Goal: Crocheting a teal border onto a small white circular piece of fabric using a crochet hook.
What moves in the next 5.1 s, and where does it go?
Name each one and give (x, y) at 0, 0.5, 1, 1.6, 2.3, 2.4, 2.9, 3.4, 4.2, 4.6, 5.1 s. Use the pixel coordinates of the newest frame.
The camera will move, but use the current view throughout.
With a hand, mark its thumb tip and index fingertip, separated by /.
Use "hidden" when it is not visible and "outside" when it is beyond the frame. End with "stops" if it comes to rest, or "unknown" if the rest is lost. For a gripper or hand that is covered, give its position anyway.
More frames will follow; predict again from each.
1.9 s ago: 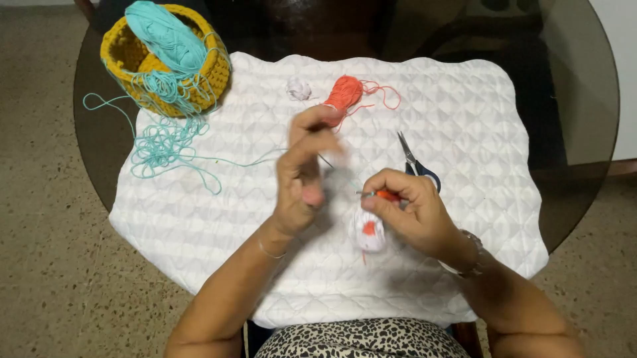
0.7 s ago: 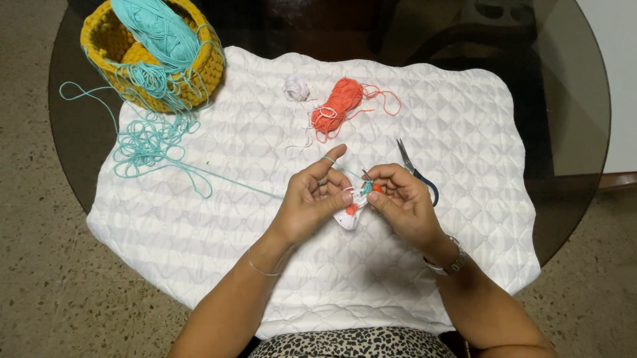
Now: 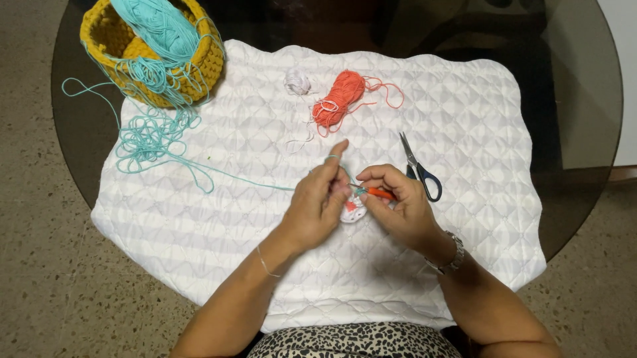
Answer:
orange-handled crochet hook: (377, 192) (385, 188) (384, 190) (381, 190) (384, 189) (385, 190) (379, 189) (396, 181) (377, 185) (386, 185) (375, 189)
left hand: (349, 186)/(345, 142) (357, 204)/(350, 145) (360, 193)/(354, 144) (343, 186)/(351, 152) (354, 195)/(341, 146) (352, 192)/(339, 144) (348, 186)/(340, 141) (344, 180)/(348, 153) (353, 185)/(352, 174) (340, 182)/(347, 153) (352, 193)/(360, 167)
right hand: (360, 196)/(357, 179) (362, 189)/(358, 186) (359, 192)/(357, 191) (363, 196)/(363, 196) (365, 192)/(365, 193) (366, 191)/(364, 190) (369, 191)/(370, 163) (379, 186)/(360, 191) (364, 189)/(354, 180) (377, 185)/(350, 176) (370, 190)/(354, 180)

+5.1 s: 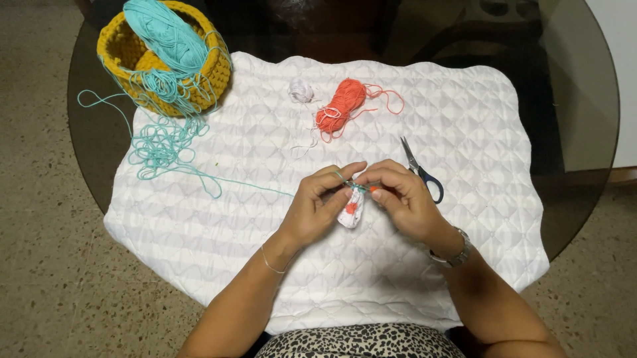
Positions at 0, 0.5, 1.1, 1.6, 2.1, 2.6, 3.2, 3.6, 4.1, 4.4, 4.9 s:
orange-handled crochet hook: (375, 189) (378, 187) (366, 187) (390, 178) (363, 195) (392, 179) (367, 186) (381, 186) (406, 183) (395, 194) (385, 190)
small white crocheted circle with orange center: (350, 208) (354, 204) (346, 197) (341, 204) (343, 204) (337, 211) (349, 197) (348, 200) (345, 204) (354, 195) (356, 198)
left hand: (352, 193)/(360, 168) (358, 194)/(355, 154) (354, 191)/(353, 181) (348, 187)/(340, 149) (351, 196)/(355, 177) (346, 194)/(349, 159) (355, 192)/(355, 181) (357, 202)/(355, 190) (348, 186)/(354, 163) (356, 188)/(349, 155) (355, 187)/(345, 155)
right hand: (370, 190)/(355, 181) (360, 186)/(358, 187) (358, 188)/(350, 181) (384, 179)/(365, 178) (358, 193)/(350, 187) (384, 178)/(369, 181) (361, 190)/(355, 166) (372, 189)/(364, 179) (377, 194)/(359, 188) (373, 192)/(356, 186) (375, 193)/(353, 185)

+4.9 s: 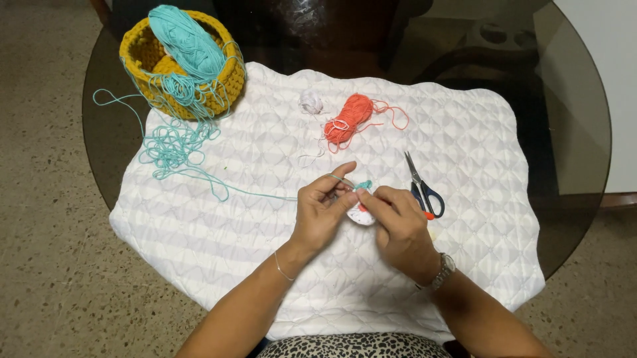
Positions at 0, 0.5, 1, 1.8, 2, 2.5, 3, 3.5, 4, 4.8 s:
orange-handled crochet hook: (390, 200) (395, 197) (378, 199) (393, 189) (394, 188) (368, 208) (386, 200) (369, 200) (388, 195) (374, 198)
small white crocheted circle with orange center: (361, 207) (345, 204) (349, 212) (342, 210) (336, 214) (347, 201) (331, 222) (342, 211) (348, 207) (345, 206)
left hand: (361, 195)/(352, 165) (345, 189)/(341, 163) (357, 200)/(359, 172) (350, 195)/(341, 154) (348, 200)/(348, 160) (354, 198)/(355, 192) (344, 209)/(358, 174) (348, 198)/(344, 150) (356, 198)/(352, 183) (359, 201)/(359, 176)
right hand: (380, 202)/(359, 194) (376, 201)/(352, 190) (378, 197)/(360, 189) (391, 189)/(368, 185) (394, 188)/(368, 190) (361, 201)/(358, 188) (383, 197)/(369, 201) (365, 200)/(361, 187) (378, 197)/(355, 195) (370, 198)/(357, 192)

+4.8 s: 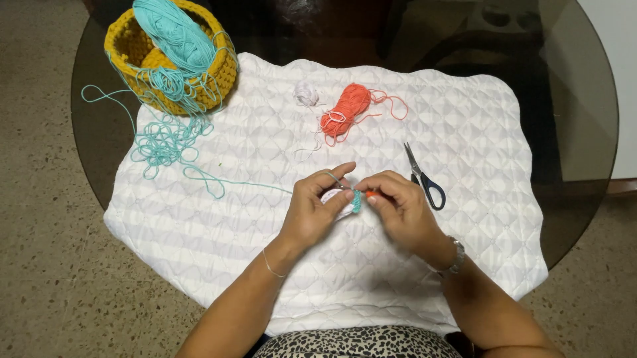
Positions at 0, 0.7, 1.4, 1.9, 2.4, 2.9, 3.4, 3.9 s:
orange-handled crochet hook: (371, 194) (392, 183) (363, 195) (370, 201) (388, 185) (361, 202) (387, 190) (370, 199)
small white crocheted circle with orange center: (342, 203) (336, 202) (341, 204) (338, 215) (331, 216) (338, 205) (317, 227) (341, 206)
teal yarn strand: (265, 185) (259, 186) (264, 186) (263, 192) (260, 190) (263, 199) (252, 194) (258, 198)
left hand: (356, 197)/(355, 171) (345, 192)/(342, 154) (351, 195)/(347, 155) (344, 207)/(355, 167) (338, 205)/(347, 161) (346, 200)/(346, 148) (330, 216)/(359, 193) (345, 200)/(345, 157)
right hand: (368, 194)/(354, 188) (392, 184)/(365, 183) (362, 195)/(357, 182) (364, 202)/(358, 196) (380, 185)/(366, 187) (356, 199)/(354, 186) (390, 191)/(366, 197) (368, 200)/(365, 181)

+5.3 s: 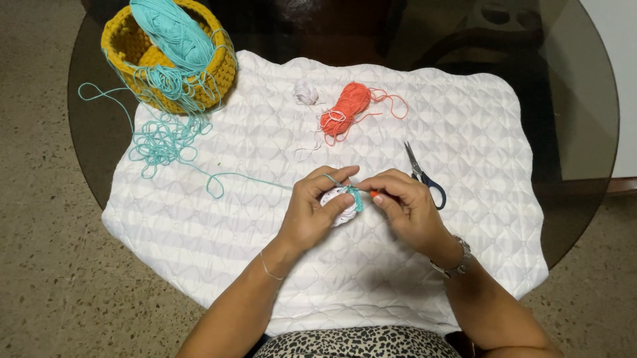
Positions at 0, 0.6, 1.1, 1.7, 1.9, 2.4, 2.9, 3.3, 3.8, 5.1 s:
orange-handled crochet hook: (375, 194) (384, 185) (370, 197) (392, 186) (393, 188) (374, 198) (404, 188) (379, 195) (381, 193) (371, 198)
small white crocheted circle with orange center: (340, 206) (339, 208) (336, 212) (336, 219) (325, 226) (346, 207) (345, 209) (355, 209) (344, 201) (332, 210)
teal yarn strand: (264, 181) (260, 180) (264, 181) (262, 189) (258, 196) (263, 198) (263, 197) (266, 196) (264, 194) (254, 192)
left hand: (354, 198)/(355, 168) (353, 196)/(340, 152) (349, 200)/(353, 165) (345, 201)/(345, 155) (337, 208)/(362, 181) (352, 205)/(348, 149) (350, 201)/(357, 165) (358, 196)/(351, 163) (346, 191)/(351, 161) (345, 199)/(354, 168)
right hand: (375, 192)/(358, 185) (381, 184)/(361, 182) (367, 198)/(356, 191) (387, 186)/(366, 188) (394, 186)/(371, 196) (370, 198)/(365, 181) (384, 193)/(360, 197) (369, 195)/(356, 192) (378, 191)/(361, 187) (369, 199)/(360, 192)

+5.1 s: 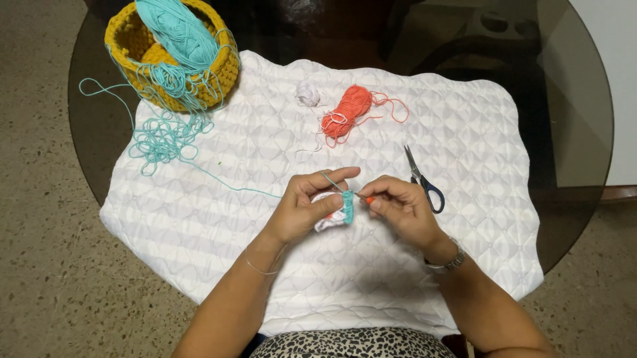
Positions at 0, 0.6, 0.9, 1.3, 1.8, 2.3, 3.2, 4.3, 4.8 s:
orange-handled crochet hook: (371, 200) (388, 184) (384, 198) (370, 197) (399, 190) (395, 187) (392, 184) (392, 183) (371, 191)
small white crocheted circle with orange center: (333, 211) (339, 213) (336, 223) (342, 205) (347, 205) (337, 197) (337, 206) (334, 216) (345, 204)
teal yarn strand: (256, 191) (259, 181) (261, 188) (260, 191) (263, 184) (258, 178) (261, 182) (262, 181) (270, 187)
left hand: (346, 200)/(355, 169) (348, 199)/(346, 155) (348, 213)/(366, 185) (349, 197)/(355, 169) (354, 196)/(345, 161) (340, 192)/(341, 153) (349, 194)/(342, 152) (345, 202)/(349, 158) (353, 200)/(351, 151)
right hand: (370, 201)/(361, 194) (381, 184)/(365, 183) (382, 197)/(372, 199) (369, 202)/(361, 186) (374, 204)/(360, 191) (380, 186)/(355, 187) (396, 188)/(366, 183) (392, 184)/(368, 185) (361, 198)/(363, 182)

